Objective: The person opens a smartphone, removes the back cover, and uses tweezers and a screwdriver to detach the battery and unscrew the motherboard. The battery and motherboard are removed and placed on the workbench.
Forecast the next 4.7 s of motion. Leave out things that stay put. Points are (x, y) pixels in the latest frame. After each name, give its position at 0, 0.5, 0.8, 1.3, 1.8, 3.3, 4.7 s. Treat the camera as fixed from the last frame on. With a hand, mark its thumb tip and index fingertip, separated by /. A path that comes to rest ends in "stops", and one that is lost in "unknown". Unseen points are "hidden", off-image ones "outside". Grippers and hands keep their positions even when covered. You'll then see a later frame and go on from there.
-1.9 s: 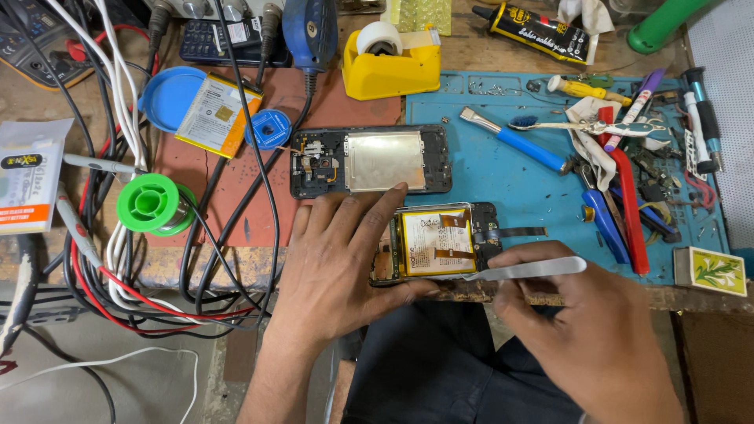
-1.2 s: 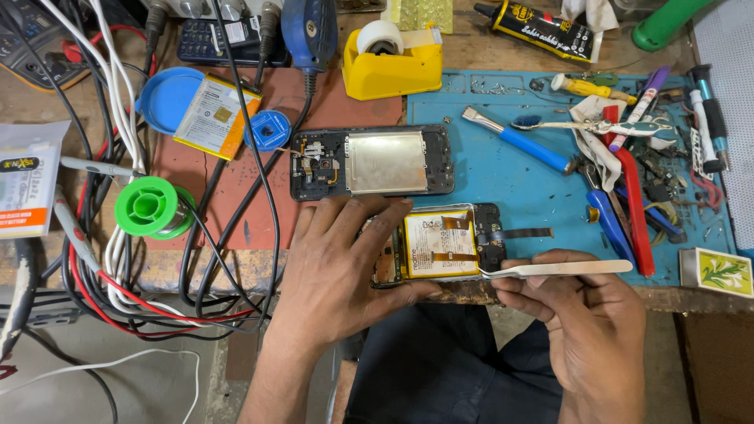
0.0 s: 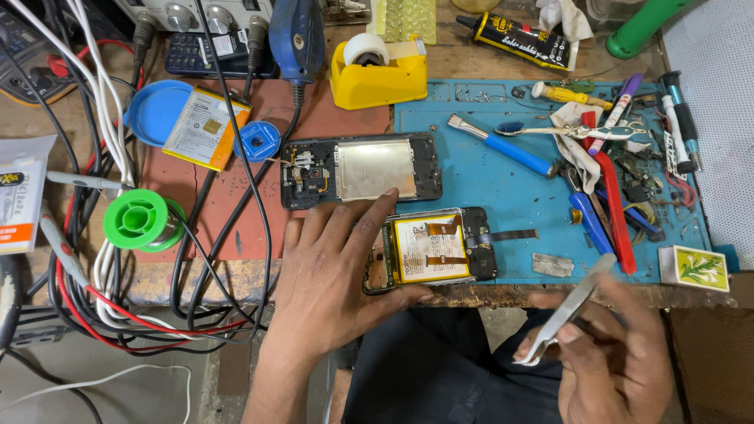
curved-tip metal tweezers: (568, 310) (638, 318) (672, 220) hidden hidden (676, 227) (676, 227)
straight metal tweezers: hidden hidden hidden (607, 196) (615, 205) (554, 254) (555, 287)
left hand: (425, 297)/(389, 189) (426, 299)/(391, 194) (423, 295)/(392, 196) (423, 293)/(396, 197) (422, 294)/(392, 196) (427, 299)/(398, 203) (406, 292)/(391, 181)
right hand: (574, 331)/(604, 278) (626, 301)/(610, 274) (676, 248)/(713, 213) (611, 215)/(618, 196) (628, 222)/(646, 203) (528, 254)/(541, 241) (519, 282)/(535, 274)

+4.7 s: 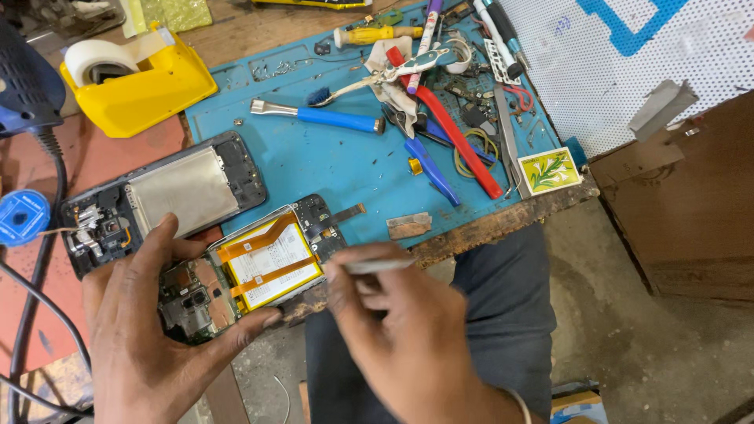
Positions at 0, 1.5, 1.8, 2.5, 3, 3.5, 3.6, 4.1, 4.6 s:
opened smartphone body with motherboard: (250, 269) (267, 268) (267, 268) (269, 266) (275, 262) (282, 252) stops
yellow-edged Realme battery: (270, 260) (266, 264) (262, 266) (255, 264) (255, 262) (249, 258) (272, 248) (253, 249) (224, 264)
straight metal tweezers: (371, 266) (353, 254) (350, 257) (305, 286) (347, 266) (321, 268) (314, 270) (299, 263) (300, 270)
left hand: (258, 324)/(165, 222) (271, 325)/(205, 254) (266, 320)/(193, 245) (264, 319)/(187, 245) (262, 316)/(189, 246) (262, 317)/(188, 241) (260, 320)/(190, 242) (212, 298)/(197, 259) (220, 293)/(202, 261)
right hand: (331, 278)/(345, 262) (366, 255)/(365, 238) (365, 262)/(361, 246) (324, 290)/(311, 273) (364, 275)/(354, 258) (334, 277)/(333, 259) (326, 267)/(329, 251) (310, 273)/(315, 256) (310, 279)/(318, 261)

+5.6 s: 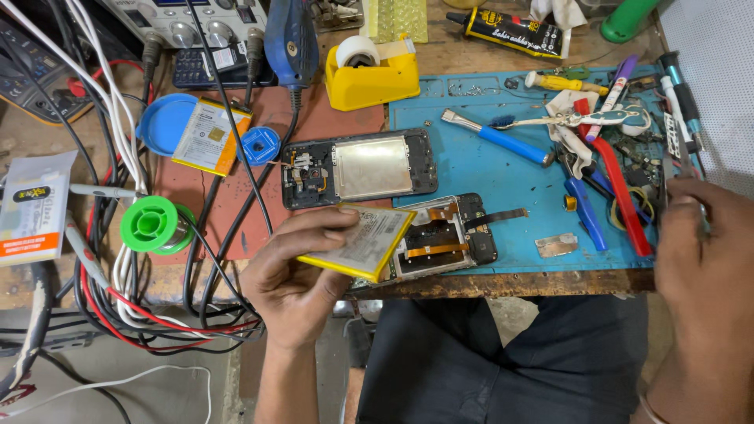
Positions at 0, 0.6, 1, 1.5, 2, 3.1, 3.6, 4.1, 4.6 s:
yellow-edged Realme battery: (357, 240) (365, 261) (413, 296) (447, 328) (454, 344) (447, 161) (374, 168) stops
straight metal tweezers: (667, 194) (642, 177) stops
left hand: (351, 267)/(334, 240) (354, 272)/(342, 243) (396, 314)/(339, 221) (429, 346)/(441, 329) (433, 360)/(450, 335) (375, 297)/(339, 276) (377, 297)/(333, 273) (373, 298)/(331, 278) (374, 300)/(330, 288)
right hand: (683, 216)/(677, 205) (522, 306)/(521, 274) (452, 314)/(446, 287) (468, 333)/(464, 306) (491, 333)/(468, 311) (453, 237)/(467, 174) (406, 203)/(380, 161) (489, 163)/(492, 116) (467, 283)/(467, 169)

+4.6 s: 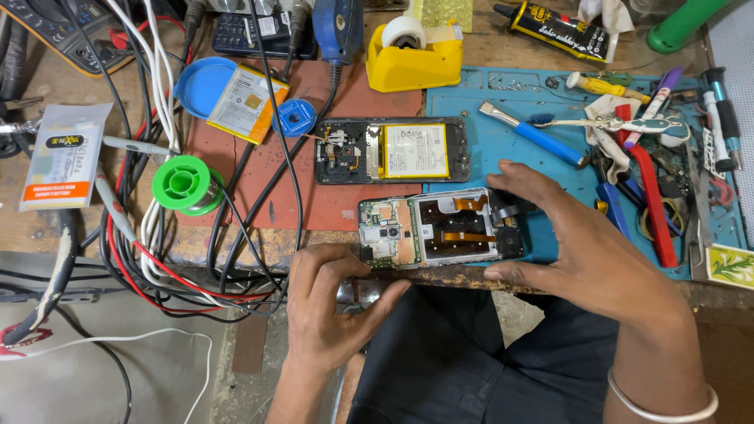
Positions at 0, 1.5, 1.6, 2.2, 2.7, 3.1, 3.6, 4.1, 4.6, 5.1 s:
opened smartphone body with motherboard: (441, 228) (437, 235) (434, 236) (430, 235) (437, 238) (432, 238) (424, 234) (438, 233) (430, 226) (434, 216)
left hand: (402, 284)/(362, 267) (409, 284)/(369, 251) (411, 282)/(373, 233) (411, 271)/(383, 222) (413, 276)/(363, 217) (417, 275)/(354, 221) (413, 276)/(349, 225) (416, 280)/(347, 212) (414, 276)/(342, 197) (374, 274)/(316, 251)
right hand: (497, 279)/(512, 164) (474, 276)/(580, 195) (433, 341)/(476, 268) (421, 318)/(481, 218) (436, 306)/(489, 217) (420, 298)/(481, 216) (408, 299)/(472, 212) (422, 307)/(487, 213) (432, 297)/(477, 201) (469, 293)/(502, 212)

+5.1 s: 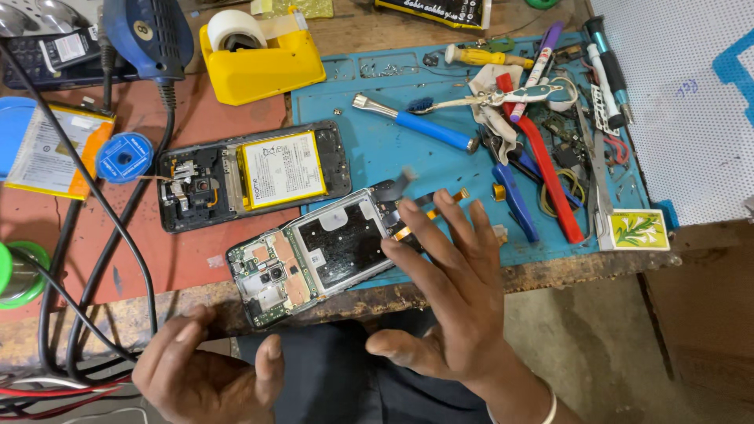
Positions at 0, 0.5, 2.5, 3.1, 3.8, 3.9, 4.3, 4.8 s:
opened smartphone body with motherboard: (320, 253) (320, 253) (313, 257) (306, 260) stops
teal precision screwdriver with black cap: (611, 67) (611, 67) (541, 170) (337, 172) (329, 171) (331, 170) (304, 189) (317, 168)
left hand: (276, 332)/(190, 330) (291, 321)/(245, 334) (282, 317)/(240, 338) (278, 319)/(234, 338) stops
right hand: (367, 348)/(391, 236) (642, 112)/(641, 98) (533, 192)/(557, 152) (278, 215)/(290, 144) (258, 213)/(250, 147) (259, 213)/(251, 148) (244, 236)/(223, 181) (243, 211)/(240, 138)

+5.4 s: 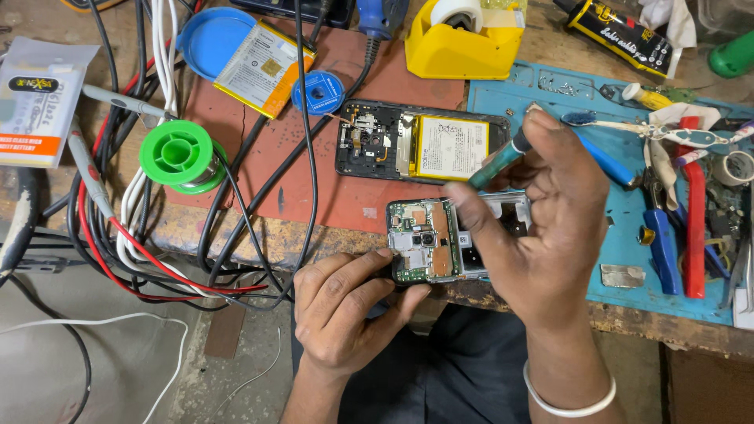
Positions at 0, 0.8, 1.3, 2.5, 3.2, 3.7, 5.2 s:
teal precision screwdriver with black cap: (497, 164) (511, 169) (508, 166) (511, 164) (478, 233) (443, 242) (405, 272)
left hand: (423, 285)/(389, 284) (432, 287)/(397, 288) (421, 288)/(386, 290) (422, 286)/(387, 288) (418, 280)/(383, 286) (414, 277)/(381, 280) (397, 281)/(392, 261)
right hand: (463, 205)/(546, 141) (490, 185)/(569, 129) (483, 188)/(558, 123) (476, 188)/(576, 134) (465, 251)/(546, 186) (431, 265)/(498, 197) (381, 335)/(418, 256)

